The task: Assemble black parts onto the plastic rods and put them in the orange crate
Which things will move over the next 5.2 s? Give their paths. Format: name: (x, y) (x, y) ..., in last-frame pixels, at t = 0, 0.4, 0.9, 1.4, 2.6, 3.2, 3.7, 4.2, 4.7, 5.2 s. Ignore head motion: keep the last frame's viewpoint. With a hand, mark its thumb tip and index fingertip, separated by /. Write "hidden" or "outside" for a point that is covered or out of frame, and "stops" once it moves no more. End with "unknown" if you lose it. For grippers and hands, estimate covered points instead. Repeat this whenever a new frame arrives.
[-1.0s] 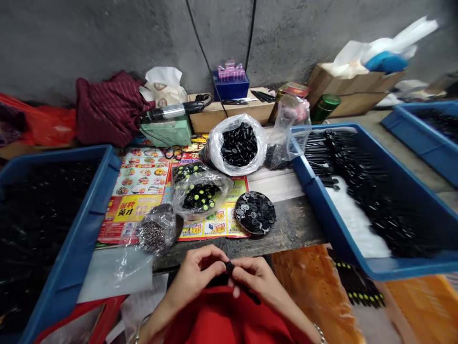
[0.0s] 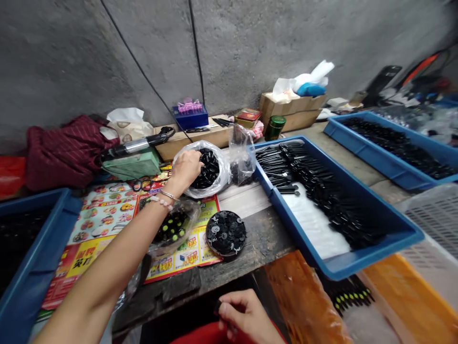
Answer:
black plastic rod: (218, 310) (220, 304) (218, 312) (219, 303) (212, 301) (210, 309) (207, 320) (204, 322) (198, 328) (196, 320)
small round black plastic part: hidden (199, 162) (194, 171) (200, 259) (208, 290) (209, 302) (205, 317) (203, 319) hidden hidden
left hand: (205, 162)/(204, 157) (196, 168)/(202, 162) (191, 175)/(197, 172) (200, 256)/(203, 252) (207, 290)/(208, 287) (206, 311)/(215, 300) (203, 326)/(212, 314) (195, 328)/(207, 310) (115, 293)/(124, 283) (114, 288)/(121, 279)
right hand: (217, 303)/(219, 321) (219, 300)/(223, 321) (216, 307)/(221, 326) (218, 299)/(219, 319) (214, 299)/(215, 323) (209, 305)/(211, 326) (206, 319)/(212, 343) (204, 322)/outside (195, 328)/outside (193, 319)/(203, 338)

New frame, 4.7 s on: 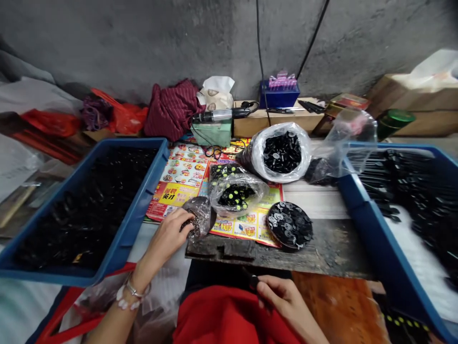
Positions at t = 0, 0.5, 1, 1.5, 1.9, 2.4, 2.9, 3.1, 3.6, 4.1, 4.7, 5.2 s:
black plastic rod: (254, 283) (254, 276) (269, 279) (263, 268) (261, 267) (263, 268) (263, 270) (263, 270) (262, 268) stops
small metal pin: hidden hidden (197, 220) (219, 239) (252, 261) (257, 268) hidden hidden hidden hidden hidden hidden
left hand: (191, 223)/(196, 220) (193, 219)/(196, 215) (197, 220)/(198, 220) (218, 240)/(214, 243) (251, 262)/(254, 263) (260, 266)/(257, 268) (259, 272)/(261, 273) (259, 271)/(263, 274) (259, 268)/(261, 280) (259, 275)/(262, 279) (259, 276)/(263, 282) (266, 281)/(258, 261)
right hand: (255, 281)/(258, 304) (256, 274)/(255, 292) (268, 270)/(256, 279) (265, 270)/(260, 283) (264, 271)/(253, 276) (265, 271)/(254, 275) (265, 272)/(258, 281) (264, 273)/(256, 284) (265, 275)/(255, 277) (264, 277)/(255, 280) (263, 278)/(254, 280) (263, 281)/(257, 289)

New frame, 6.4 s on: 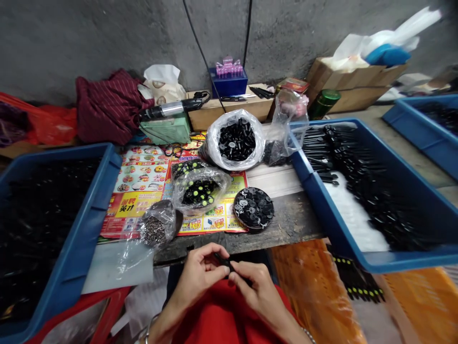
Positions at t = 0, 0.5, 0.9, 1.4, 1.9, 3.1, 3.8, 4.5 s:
black plastic rod: (227, 265) (224, 257) (190, 246) (188, 241) (198, 228) (243, 250) (253, 280) (248, 283)
black part with green dot: hidden hidden hidden (199, 198) (201, 250) (256, 282) (255, 276) (250, 279)
left hand: (230, 270)/(227, 260) (226, 262)/(225, 259) (190, 247)/(194, 241) (190, 246)/(187, 237) (200, 235)/(193, 225) (251, 263)/(234, 241) (250, 286)/(249, 276) (246, 292)/(247, 284)
right hand: (230, 273)/(227, 281) (228, 267)/(221, 270) (210, 218)/(205, 218) (202, 199)/(199, 201) (207, 251)/(202, 254) (258, 297)/(241, 275) (257, 288)/(250, 272) (251, 285)/(243, 290)

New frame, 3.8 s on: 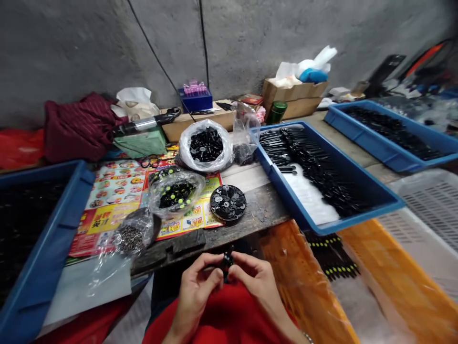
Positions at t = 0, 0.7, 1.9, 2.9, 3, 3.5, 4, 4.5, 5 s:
black plastic rod: (227, 263) (223, 267) (226, 263) (228, 260) (230, 259) (236, 265) (233, 261) (237, 258) (236, 263)
black part with green dot: (228, 259) (224, 264) (227, 261) (230, 258) (231, 258) (237, 264) (233, 258) (240, 255) (239, 258)
left hand: (224, 269)/(225, 262) (221, 276)/(223, 270) (223, 267)/(224, 265) (227, 270)/(225, 263) (228, 269)/(226, 262) (234, 274)/(234, 269) (232, 267)/(229, 261) (232, 267)/(231, 262) (229, 274)/(228, 266)
right hand: (229, 267)/(225, 257) (225, 267)/(220, 276) (229, 255)/(229, 254) (228, 257)/(231, 269) (229, 257)/(231, 268) (236, 265)/(237, 279) (234, 255)/(235, 275) (241, 251)/(245, 255) (229, 269)/(228, 258)

